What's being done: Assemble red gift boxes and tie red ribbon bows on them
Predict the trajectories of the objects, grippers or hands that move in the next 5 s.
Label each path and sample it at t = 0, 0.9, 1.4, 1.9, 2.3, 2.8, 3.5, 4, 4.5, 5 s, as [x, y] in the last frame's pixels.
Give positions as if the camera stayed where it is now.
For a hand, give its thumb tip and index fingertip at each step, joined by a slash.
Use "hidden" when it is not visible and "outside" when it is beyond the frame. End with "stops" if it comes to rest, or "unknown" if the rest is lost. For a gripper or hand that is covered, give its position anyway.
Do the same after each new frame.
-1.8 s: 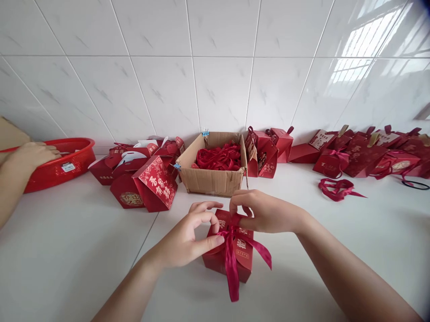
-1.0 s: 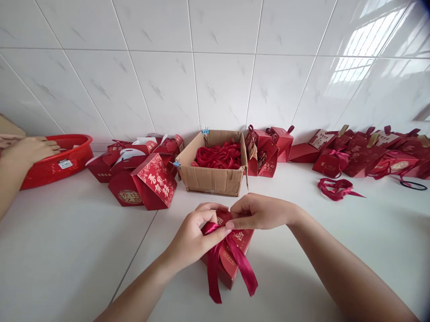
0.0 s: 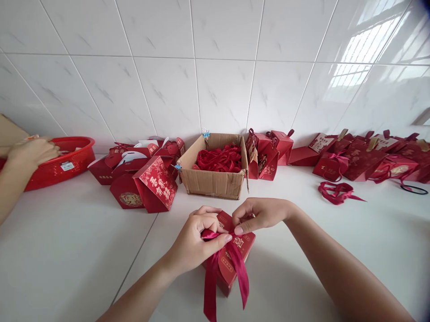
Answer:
red hexagonal gift box with ribbon bow: [227, 251] [229, 253] [222, 258] [226, 251] [247, 228] [246, 230] [231, 206] [231, 210] [230, 211] [255, 211]
left hand: [230, 234]/[211, 244] [230, 237]/[207, 240] [208, 202]/[208, 236] [204, 198]/[213, 206] [216, 204]/[223, 212] [218, 212]/[244, 228] [211, 200]/[210, 195] [210, 200]/[205, 198] [212, 203]/[203, 198] [240, 201]/[230, 198]
right hand: [238, 237]/[246, 238] [253, 255]/[250, 237] [264, 267]/[228, 204] [255, 284]/[223, 219] [272, 254]/[246, 213] [270, 242]/[251, 216] [263, 233]/[254, 232] [261, 248]/[245, 238] [257, 252]/[242, 243] [306, 235]/[286, 232]

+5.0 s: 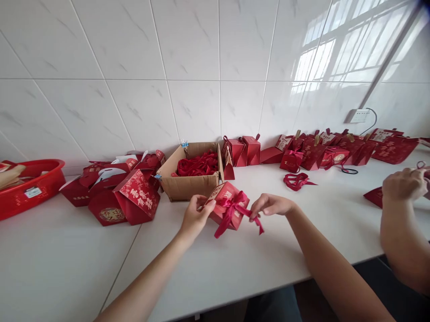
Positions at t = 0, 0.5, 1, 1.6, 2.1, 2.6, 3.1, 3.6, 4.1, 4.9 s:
red hexagonal gift box with ribbon bow: [228, 206] [235, 186] [240, 171] [241, 173] [245, 174] [246, 174] [247, 175] [254, 187] [262, 182] [279, 160]
right hand: [263, 216]/[252, 218] [285, 177]/[275, 179] [262, 172]/[260, 167] [268, 174]/[258, 176] [265, 175]/[253, 182] [258, 178]/[252, 180] [264, 178]/[262, 184] [262, 185]/[263, 182] [272, 176]/[272, 176] [261, 183]/[262, 181]

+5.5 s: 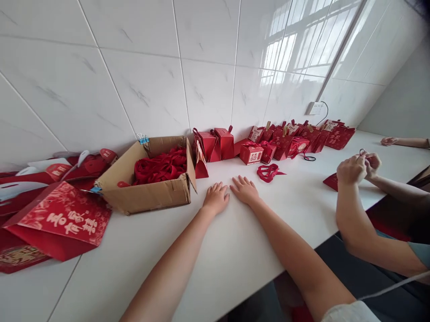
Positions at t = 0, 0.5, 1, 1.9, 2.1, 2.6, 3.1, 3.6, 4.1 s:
red floral triangular gift box: [64, 222] [64, 222] [64, 222] [78, 227] [81, 228] [96, 241] [166, 253] [169, 256] [170, 231]
left hand: [230, 195]/[227, 188] [226, 220]/[224, 210] unknown
right hand: [232, 189]/[234, 181] [237, 201]/[239, 193] [243, 219]/[245, 209] [243, 220]/[245, 206] [243, 220]/[245, 207] [241, 222]/[242, 209] [170, 271]/[176, 208] [175, 254]/[173, 244] [163, 233]/[165, 227]

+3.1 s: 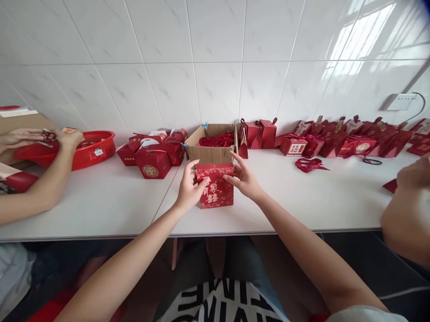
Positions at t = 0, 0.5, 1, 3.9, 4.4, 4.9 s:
red floral triangular gift box: [216, 186] [217, 189] [218, 177] hidden hidden [220, 188]
red satin ribbon: hidden hidden hidden hidden [203, 140] [193, 134]
left hand: [209, 178]/[200, 161] [209, 178]/[207, 169] [210, 169]/[208, 167] [207, 166]/[209, 162] [197, 143]/[200, 137] [183, 119]/[193, 127]
right hand: [225, 176]/[230, 152] [227, 174]/[224, 173] [220, 165]/[220, 165] unknown

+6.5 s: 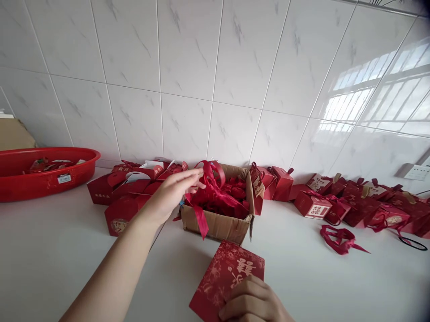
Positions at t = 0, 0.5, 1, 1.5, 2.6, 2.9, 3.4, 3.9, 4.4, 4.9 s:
red floral triangular gift box: [229, 281] [229, 282] [232, 273] [298, 238] [287, 226] stops
cardboard box of red ribbons: [218, 204] [218, 204] [218, 204] [217, 201] [214, 213] [215, 212] [217, 216] [217, 217] [214, 211] [211, 195]
red satin ribbon: [208, 190] [196, 185] [210, 187] hidden hidden hidden hidden hidden hidden hidden
gold strap with metal stud: hidden hidden hidden hidden hidden hidden hidden hidden [219, 170] [286, 187]
left hand: [200, 176]/[207, 171] [186, 162]/[193, 164] [216, 182]/[217, 174] [222, 229]/[221, 232] [216, 274]/[227, 268] [220, 278]/[226, 277] [226, 280]/[225, 274] [225, 279]/[225, 278] [220, 271]/[225, 266] [222, 200]/[215, 208]
right hand: outside outside outside/[230, 316] [312, 221]/[312, 225] [190, 227]/[201, 209] [194, 256]/[199, 246] [207, 190]/[207, 184] unknown

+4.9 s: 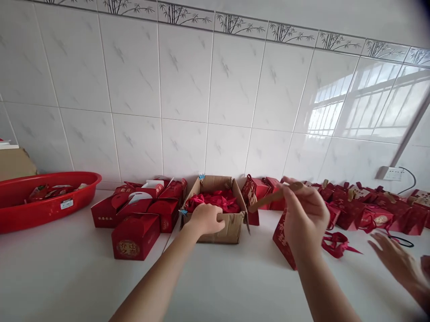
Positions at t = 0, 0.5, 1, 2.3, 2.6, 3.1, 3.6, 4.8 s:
cardboard box of red ribbons: [214, 209] [223, 200] stops
gold strap with metal stud: [274, 197] [265, 209] [255, 217] [272, 249] [274, 250] [275, 244] [267, 233] [297, 241]
left hand: [224, 212]/[218, 221] [240, 214]/[235, 221] [249, 215]/[249, 217] [262, 229]/[276, 225] [269, 242]/[282, 232] [263, 231]/[266, 236] [253, 220]/[255, 224] [268, 235]/[258, 224]
right hand: [286, 190]/[290, 195] [265, 213]/[270, 213] [259, 225]/[259, 224] [271, 240]/[277, 234] [276, 245]/[278, 241] [269, 241]/[272, 239] [262, 226]/[262, 228] [273, 221]/[275, 224]

